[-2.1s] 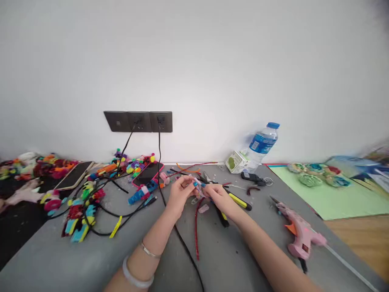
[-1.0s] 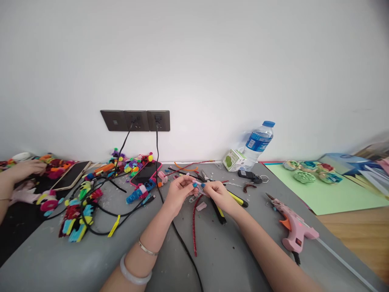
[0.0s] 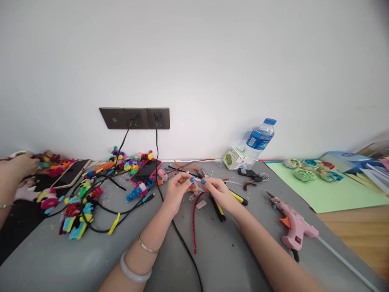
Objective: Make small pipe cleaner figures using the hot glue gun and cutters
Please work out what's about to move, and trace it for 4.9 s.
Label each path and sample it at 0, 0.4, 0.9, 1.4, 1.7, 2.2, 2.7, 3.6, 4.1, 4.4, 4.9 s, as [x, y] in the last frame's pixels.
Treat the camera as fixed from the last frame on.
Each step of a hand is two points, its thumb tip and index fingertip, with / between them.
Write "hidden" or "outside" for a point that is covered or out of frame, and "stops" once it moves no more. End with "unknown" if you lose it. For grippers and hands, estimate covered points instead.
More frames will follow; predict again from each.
pink pipe cleaner: [198, 180] [201, 180] [203, 180] [203, 175] [205, 175] [205, 177] [204, 181] [188, 170] stops
yellow and black pliers: [223, 199] [223, 199] [223, 199] [223, 199] [223, 199] [223, 199] [223, 199] [221, 194] [219, 176] [217, 178] [213, 197]
left hand: [195, 178]/[193, 180] [192, 175]/[188, 176] [193, 177]/[191, 179] [194, 177]/[191, 180] [199, 179]/[195, 184] [202, 184]/[199, 187] [203, 185]/[205, 188] [187, 178]/[188, 178] [188, 179]/[188, 179] [188, 180]/[188, 180] [185, 177]/[186, 178]
right hand: [200, 181]/[210, 191] [199, 183]/[200, 177] [200, 184]/[199, 177] [206, 177]/[201, 172] [208, 174]/[205, 173] [209, 174]/[204, 171] [206, 178]/[200, 174] [210, 188]/[213, 175] [218, 171]/[211, 164] [212, 180]/[204, 175] [208, 189]/[201, 198]

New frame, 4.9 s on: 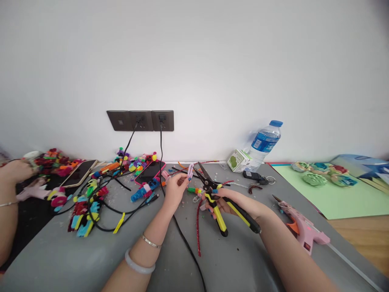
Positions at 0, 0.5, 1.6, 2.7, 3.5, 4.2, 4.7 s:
pink pipe cleaner: [190, 171] [194, 175] [192, 174] [205, 183] [208, 187] [201, 183] [199, 185]
yellow and black pliers: [216, 199] [216, 195] [225, 196] stops
left hand: [189, 179]/[190, 179] [191, 182]/[193, 182] [186, 178]/[189, 180] [202, 186]/[204, 188] [211, 194]/[209, 193] [202, 181]/[198, 183] [200, 180]/[197, 183]
right hand: [212, 191]/[205, 199] [208, 189]/[205, 197] [213, 187]/[222, 181] [207, 180]/[207, 180] [209, 178]/[208, 178] [204, 183]/[206, 186] [200, 186]/[202, 191]

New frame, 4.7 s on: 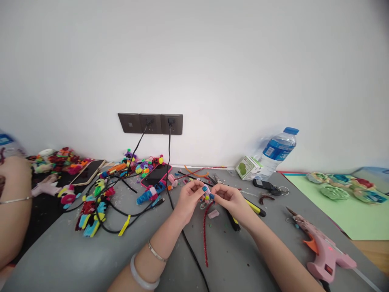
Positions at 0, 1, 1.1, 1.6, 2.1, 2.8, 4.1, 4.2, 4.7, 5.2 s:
pink pipe cleaner: [208, 191] [208, 190] [208, 191] [208, 193] [208, 193] [208, 193] [205, 186] [207, 187] [217, 181] [214, 187]
small folded pink pipe cleaner piece: [213, 214] [213, 214] [213, 214] [213, 214] [213, 214] [213, 214] [213, 214] [213, 214] [213, 212] [209, 195]
left hand: [209, 187]/[205, 189] [208, 189]/[205, 188] [208, 188]/[206, 188] [208, 188]/[207, 188] [208, 188]/[207, 189] [208, 186]/[207, 188] [207, 186]/[204, 184] [208, 188]/[205, 184] [214, 215]/[214, 211] [210, 199]/[210, 195]
right hand: [208, 193]/[211, 198] [211, 191]/[209, 197] [210, 192]/[208, 198] [209, 193]/[208, 196] [209, 193]/[209, 198] [209, 193]/[208, 197] [211, 191]/[212, 194] [214, 188]/[214, 191] [226, 181]/[225, 182] [221, 186]/[221, 187]

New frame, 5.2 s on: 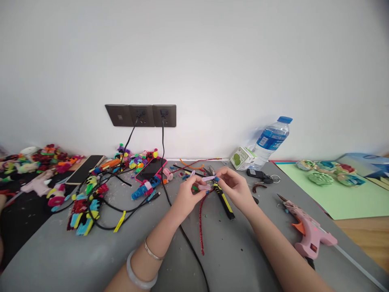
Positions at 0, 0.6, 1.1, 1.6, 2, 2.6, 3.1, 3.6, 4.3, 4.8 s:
right hand: [216, 178]/[216, 179] [210, 182]/[211, 184] stops

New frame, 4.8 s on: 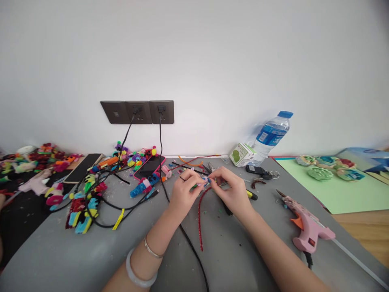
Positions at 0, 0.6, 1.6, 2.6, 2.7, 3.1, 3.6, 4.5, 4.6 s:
small folded pink pipe cleaner piece: [201, 184] hidden [208, 202] stops
left hand: [204, 182]/[205, 186] [212, 197]/[212, 188] [207, 183]/[206, 188] [202, 175]/[201, 178] [203, 175]/[202, 178] [200, 178]/[202, 178] [198, 180]/[201, 180] [204, 184]/[203, 186] [204, 183]/[202, 186]
right hand: [211, 178]/[209, 182] [216, 175]/[213, 179] [212, 180]/[208, 183] [203, 182]/[199, 180] [205, 181]/[200, 180] [206, 179]/[203, 179] [207, 179]/[208, 178] [207, 181]/[217, 181] [207, 181]/[217, 181]

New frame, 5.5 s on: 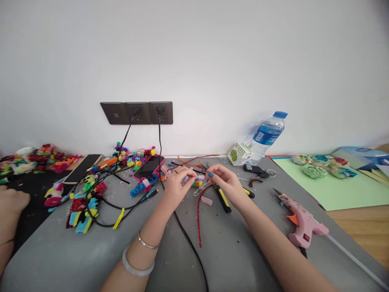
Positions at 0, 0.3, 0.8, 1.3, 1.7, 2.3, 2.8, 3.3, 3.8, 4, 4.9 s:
pink pipe cleaner: [200, 177] [201, 180] [201, 179] [202, 179] [203, 178] [204, 177] [203, 181] [207, 182] [208, 187] stops
left hand: [194, 177]/[197, 179] [198, 178]/[200, 180] [197, 180]/[202, 178] [197, 181]/[200, 182] [197, 181]/[200, 183] [201, 178]/[200, 181] [198, 184]/[200, 185] [203, 187]/[205, 187] [208, 191]/[206, 192] [209, 191]/[208, 192] [209, 187]/[204, 189]
right hand: [209, 173]/[208, 174] [205, 178]/[204, 179] [202, 180]/[203, 180] [206, 178]/[202, 178] [204, 176]/[204, 178] [207, 174]/[206, 177] [203, 179]/[203, 181] [206, 176]/[206, 180] [206, 181]/[205, 183] stops

